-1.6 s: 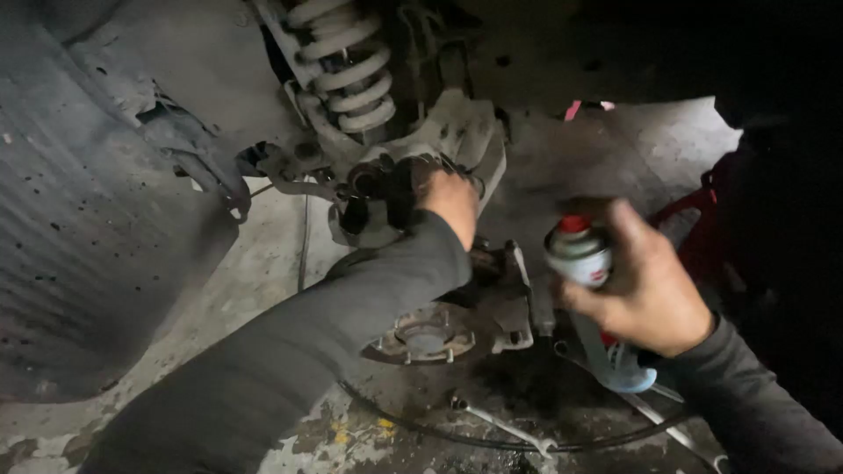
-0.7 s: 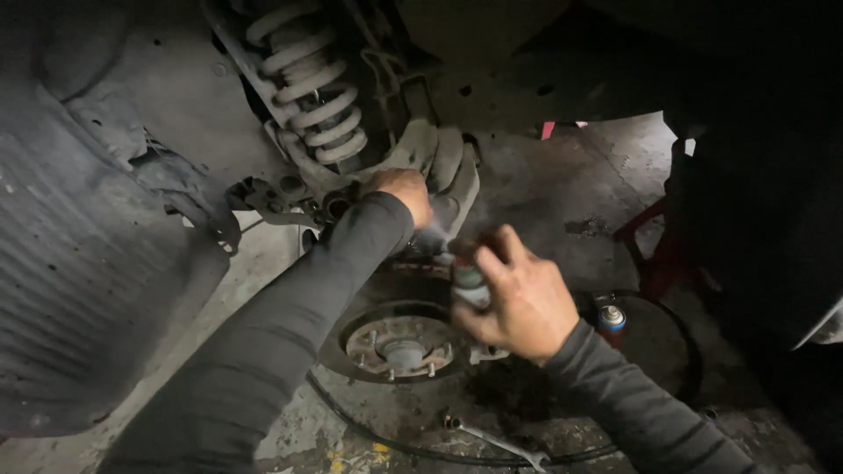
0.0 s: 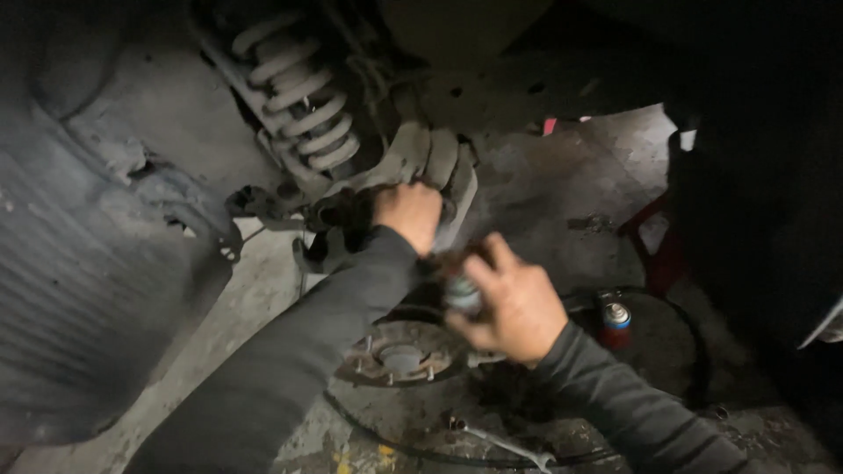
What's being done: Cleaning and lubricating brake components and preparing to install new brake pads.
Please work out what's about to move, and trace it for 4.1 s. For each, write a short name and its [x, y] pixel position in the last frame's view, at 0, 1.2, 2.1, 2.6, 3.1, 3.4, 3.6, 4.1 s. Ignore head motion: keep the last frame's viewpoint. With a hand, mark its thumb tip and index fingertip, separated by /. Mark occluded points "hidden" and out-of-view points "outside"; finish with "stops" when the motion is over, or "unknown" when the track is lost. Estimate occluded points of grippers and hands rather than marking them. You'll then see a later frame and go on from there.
white aerosol can with red nozzle: [468, 303] [332, 432] [505, 410] [462, 421] [558, 361] [567, 343] [576, 337] [633, 266]
left hand: [424, 211]/[422, 211] [272, 378]/[271, 371] [397, 416]/[403, 416] [395, 419]/[399, 417] [420, 390]/[424, 388] [424, 368]/[427, 365] [441, 347]/[436, 352] [426, 362]/[417, 365]
right hand: [455, 318]/[457, 261] [335, 459]/[327, 432] [496, 416]/[513, 377] [456, 438]/[459, 399] [548, 369]/[574, 311] [542, 350]/[578, 305] [550, 344]/[581, 299] [606, 238]/[593, 198]

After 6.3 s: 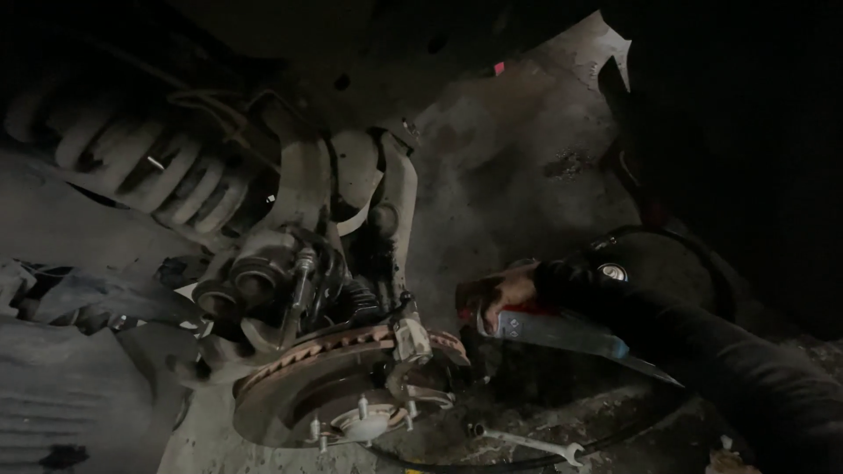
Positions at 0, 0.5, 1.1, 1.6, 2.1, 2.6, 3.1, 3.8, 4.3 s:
white aerosol can with red nozzle: [547, 329] [574, 317] [646, 258] [676, 218] stops
yellow and white rag: [731, 462] [731, 462] [731, 462] [731, 462] [720, 416] [688, 396] [827, 415] stops
right hand: [482, 324]/[470, 326] [514, 295]/[492, 266] [627, 276]/[632, 225] [695, 299]/[681, 255] [758, 427]/[740, 407] [780, 437]/[776, 407] outside outside outside

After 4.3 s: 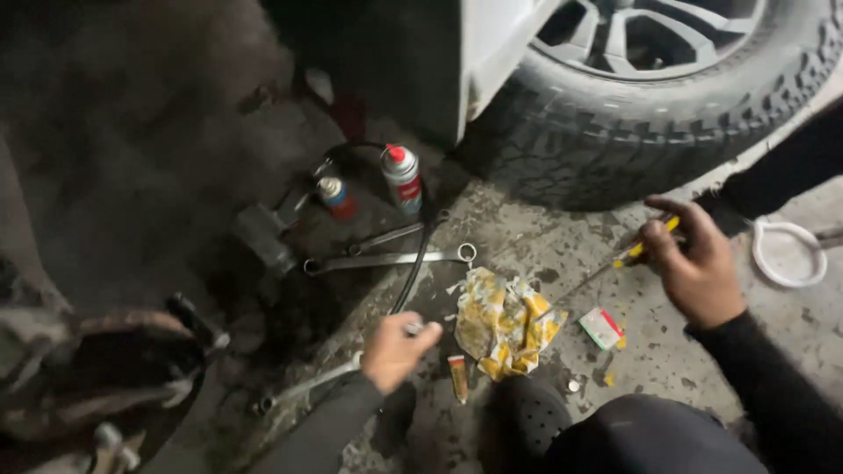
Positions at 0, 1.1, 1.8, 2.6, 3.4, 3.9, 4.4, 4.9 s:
yellow and white rag: [507, 323] [459, 316] [236, 334] [225, 321] [252, 319] [240, 339] [253, 342] [235, 344]
yellow-handled screwdriver: [619, 261] [529, 329] [228, 213] [183, 200] [235, 215] [183, 225] [174, 249] [139, 266]
left hand: [437, 328]/[419, 342] [466, 295]/[458, 296] [223, 260]/[210, 262] [215, 282]/[202, 283] [185, 294]/[189, 296] [197, 327]/[184, 326] [198, 348]/[195, 341] [205, 324]/[184, 332]
right hand: [652, 227]/[650, 205] [557, 325]/[542, 324] [239, 190]/[226, 198] [184, 189]/[175, 202] [219, 210]/[215, 221] [166, 220]/[174, 227] [154, 247]/[159, 251] [121, 271]/[130, 280]

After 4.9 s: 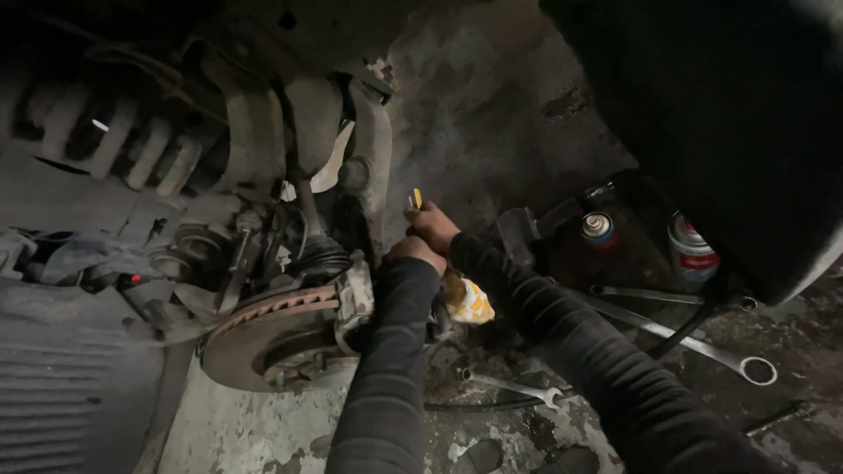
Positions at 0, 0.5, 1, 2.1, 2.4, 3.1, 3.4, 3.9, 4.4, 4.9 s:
yellow and white rag: [465, 299] [472, 310] [470, 317] [473, 309] [466, 320] [464, 231] [502, 286] [491, 457] outside outside
yellow-handled screwdriver: [418, 203] [423, 185] hidden hidden hidden [492, 176] [495, 218] [503, 358] [504, 392] hidden
left hand: [448, 274]/[433, 271] [448, 272]/[431, 269] [439, 257]/[427, 256] [448, 266]/[431, 267] [445, 261]/[430, 264] [416, 229]/[411, 245] [433, 237]/[437, 246] [423, 353]/[422, 321] [451, 432]/[448, 394] [537, 461]/[540, 455]
right hand: [406, 208]/[409, 213] [412, 185]/[419, 186] [419, 222]/[415, 216] [420, 217]/[421, 213] [407, 235]/[404, 224] [514, 120]/[513, 125] [527, 153]/[523, 160] [472, 384]/[455, 339] [482, 399]/[460, 389] outside/[607, 429]

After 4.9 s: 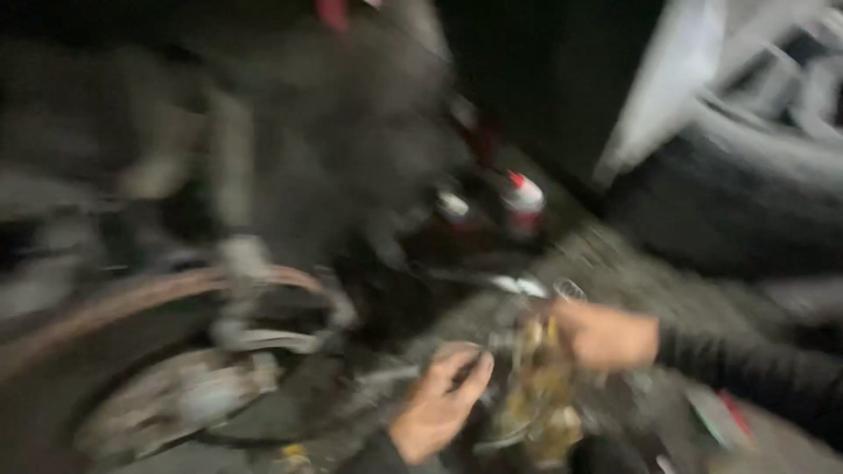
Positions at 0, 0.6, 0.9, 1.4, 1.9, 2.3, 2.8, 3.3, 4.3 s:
yellow and white rag: [537, 392] [767, 452] [732, 442] [748, 457] hidden hidden hidden hidden hidden
small yellow grease tube: [541, 402] [541, 402] [541, 402] [555, 413] [566, 366] [582, 361] [437, 296] [335, 356] [331, 374]
left hand: [482, 361]/[481, 365] [465, 472]/[478, 427] [496, 439]/[517, 413] [544, 400]/[560, 384] [575, 375]/[553, 354] [573, 365]/[564, 365] [439, 364]/[410, 328] [303, 424]/[291, 395] [263, 443]/[269, 414]
right hand: [552, 363]/[527, 329] [810, 451]/[824, 436] [742, 449]/[779, 420] [625, 310]/[622, 294] [599, 310]/[605, 297] [571, 343]/[565, 330] [431, 339]/[433, 301] [274, 443]/[256, 375] [274, 441]/[260, 385]

